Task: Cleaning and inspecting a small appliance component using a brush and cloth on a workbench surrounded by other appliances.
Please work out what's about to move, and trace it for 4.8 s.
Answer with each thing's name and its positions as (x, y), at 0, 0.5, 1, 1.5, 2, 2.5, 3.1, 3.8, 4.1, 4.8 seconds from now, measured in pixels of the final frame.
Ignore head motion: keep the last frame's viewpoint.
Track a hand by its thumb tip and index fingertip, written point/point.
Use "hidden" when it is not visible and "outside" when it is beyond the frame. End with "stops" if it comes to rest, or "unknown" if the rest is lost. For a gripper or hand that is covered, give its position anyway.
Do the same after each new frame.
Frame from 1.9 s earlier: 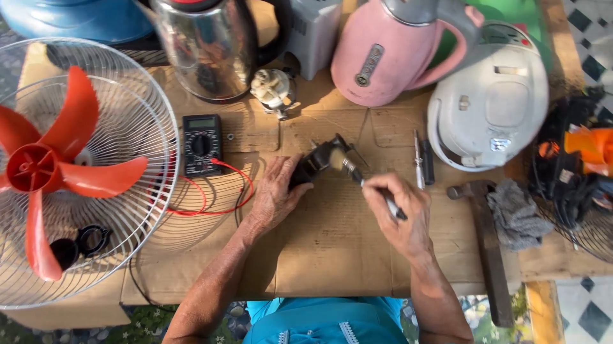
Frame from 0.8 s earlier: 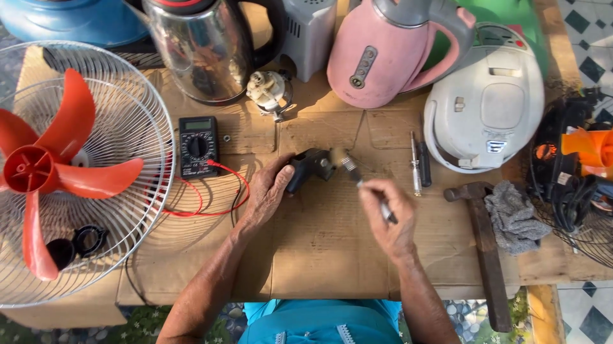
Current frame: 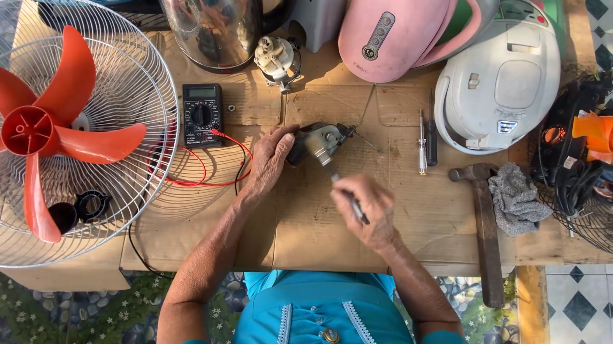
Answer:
black plastic fan neck bracket: (319, 141) (317, 144) (312, 144) (317, 145) (320, 142) (318, 140) (317, 141) (311, 144) (314, 144) (246, 110)
small paintbrush with white and black handle: (338, 181) (336, 180) (372, 167) (336, 194) (357, 182) (377, 172) (362, 181) (356, 168) (364, 179) (357, 151)
left hand: (288, 133)/(294, 124) (276, 128)/(299, 126) (279, 133)/(293, 128) (298, 149)/(294, 129) (298, 147)/(296, 126) (297, 147)/(300, 127) (297, 147)/(302, 128) (281, 142)/(290, 128) (307, 161)/(295, 133) (248, 134)/(211, 107)
right hand: (337, 189)/(338, 186) (334, 188)/(333, 187) (372, 172)/(371, 170) (335, 203)/(335, 200) (357, 185)/(356, 182) (376, 172)/(378, 170) (360, 185)/(363, 181) (355, 172)/(356, 169) (366, 180)/(366, 179) (359, 149)/(357, 145)

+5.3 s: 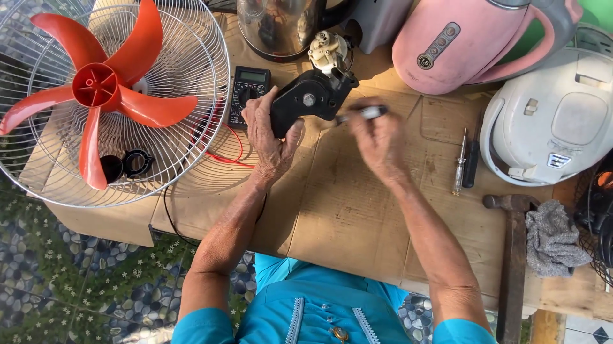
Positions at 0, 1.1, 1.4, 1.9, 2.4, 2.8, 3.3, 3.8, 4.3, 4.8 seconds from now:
black plastic fan neck bracket: (306, 98) (311, 99) (315, 101) (319, 102) (323, 105) (326, 107) (326, 111) (329, 108) (355, 130) (370, 155)
small paintbrush with white and black handle: (354, 116) (385, 117) (343, 177) (331, 162) (347, 190) (354, 141) (375, 92) (374, 165) (461, 76) (474, 130)
left hand: (304, 123)/(273, 87) (307, 123)/(280, 89) (310, 125)/(284, 92) (308, 123)/(289, 93) (316, 127)/(294, 93) (313, 129)/(295, 95) (321, 132)/(297, 96) (320, 128)/(298, 97) (343, 146)/(332, 113) (355, 166)/(359, 132)
right hand: (348, 109)/(347, 108) (380, 115)/(380, 116) (337, 175)/(338, 176) (330, 158)/(326, 157) (344, 192)/(336, 190) (353, 134)/(360, 150) (367, 89)/(363, 87) (372, 158)/(368, 159) (455, 78)/(461, 81) (476, 123)/(473, 127)

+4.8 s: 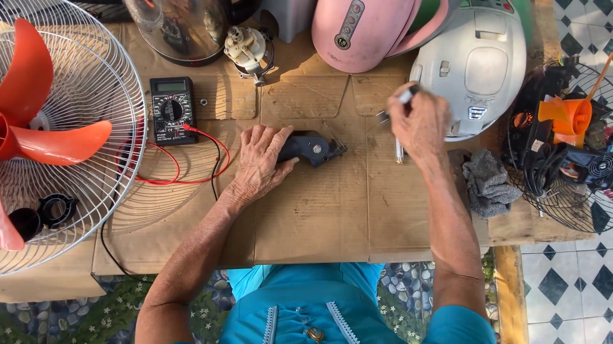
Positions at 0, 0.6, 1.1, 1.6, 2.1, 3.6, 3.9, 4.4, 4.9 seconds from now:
black plastic fan neck bracket: (308, 147) (326, 147) (330, 150) (333, 156) (329, 149) (323, 142) stops
small paintbrush with white and black handle: (397, 103) (432, 184) (392, 159) (412, 151) (392, 171) (389, 162) (379, 168) (414, 140) (376, 160)
left hand: (297, 161)/(292, 128) (317, 152)/(305, 126) (322, 157)/(313, 133) (323, 163)/(315, 137) (321, 157)/(309, 133) (316, 178)/(311, 127) (306, 161)/(306, 128) (308, 162)/(308, 126) (310, 159)/(307, 124)
right hand: (397, 96)/(396, 100) (432, 182)/(427, 177) (403, 154)/(397, 155) (423, 142)/(417, 142) (401, 165)/(398, 167) (401, 159)/(396, 158) (386, 168)/(385, 163) (424, 138)/(419, 136) (387, 159)/(384, 157)

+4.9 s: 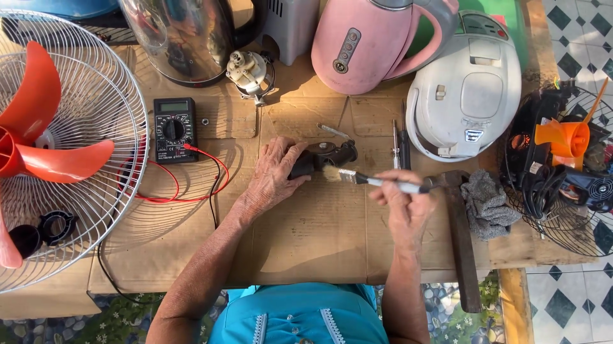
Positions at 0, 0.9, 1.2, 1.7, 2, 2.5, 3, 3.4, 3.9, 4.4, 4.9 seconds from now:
black plastic fan neck bracket: (323, 158) (325, 157) (323, 157) (317, 157) (319, 151) (318, 153) (320, 159) (321, 161) (309, 154) (310, 148) (309, 144)
small paintbrush with white and black handle: (375, 182) (376, 176) (375, 176) (386, 164) (387, 166) (391, 168) (372, 183) (405, 141) (374, 157) (384, 149) (359, 158)
left hand: (310, 178)/(307, 144) (313, 180)/(308, 146) (312, 180)/(307, 147) (313, 181)/(306, 148) (314, 173)/(304, 146) (313, 170)/(306, 148) (313, 175)/(308, 152) (308, 178)/(309, 151) (295, 153)/(311, 138) (318, 134)/(324, 132) (318, 149)/(332, 146)
right hand: (386, 180)/(384, 178) (389, 173)/(387, 172) (387, 172)/(386, 173) (398, 160)/(395, 161) (395, 162)/(394, 163) (404, 165)/(400, 164) (374, 170)/(371, 177) (401, 128)/(398, 133) (368, 161)/(372, 153) (372, 151)/(376, 144) (352, 161)/(352, 156)

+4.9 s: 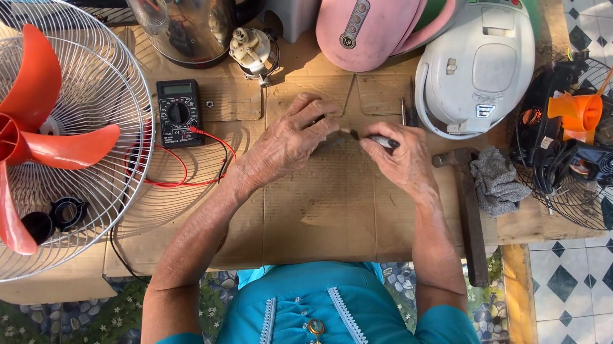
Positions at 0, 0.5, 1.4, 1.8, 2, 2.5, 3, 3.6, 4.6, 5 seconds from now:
small paintbrush with white and black handle: (369, 138) (355, 150) (357, 158) (347, 167) (392, 164) (370, 161) (360, 161) (360, 164) (409, 161) (382, 159)
left hand: (328, 129)/(343, 125) (326, 120)/(336, 92) (330, 116)/(338, 95) (325, 113)/(332, 93) (324, 114)/(331, 93) (328, 115)/(335, 93) (328, 117)/(336, 95) (324, 120)/(331, 97) (316, 119)/(323, 94) (314, 121)/(317, 97)
right hand: (362, 141)/(362, 136) (354, 148)/(352, 149) (353, 156)/(353, 155) (339, 163)/(345, 164) (388, 151)/(387, 161) (365, 155)/(365, 158) (355, 158)/(356, 159) (353, 159)/(353, 158) (411, 153)/(411, 142) (384, 151)/(387, 136)

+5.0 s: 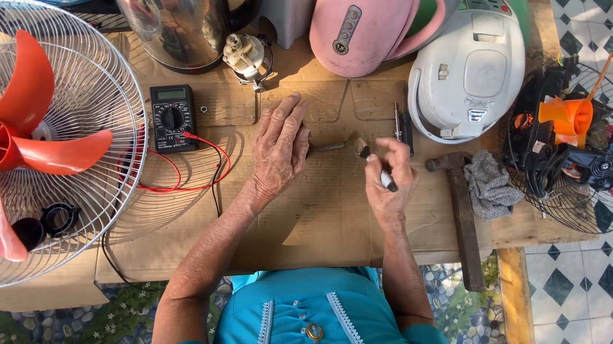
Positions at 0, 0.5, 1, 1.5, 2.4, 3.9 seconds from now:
black plastic fan neck bracket: hidden hidden hidden (308, 148) (278, 182) (310, 155)
small paintbrush with white and black handle: (374, 164) (341, 174) (371, 174) (391, 176) (354, 180) (408, 153)
left hand: (305, 127)/(308, 102) (309, 133)/(313, 108) (309, 133)/(313, 110) (307, 137)/(307, 114) (281, 207)/(268, 179) (307, 171)/(299, 141)
right hand: (376, 156)/(379, 141) (340, 170)/(344, 154) (368, 167)/(374, 155) (388, 168)/(391, 158) (347, 176)/(348, 167) (434, 154)/(423, 144)

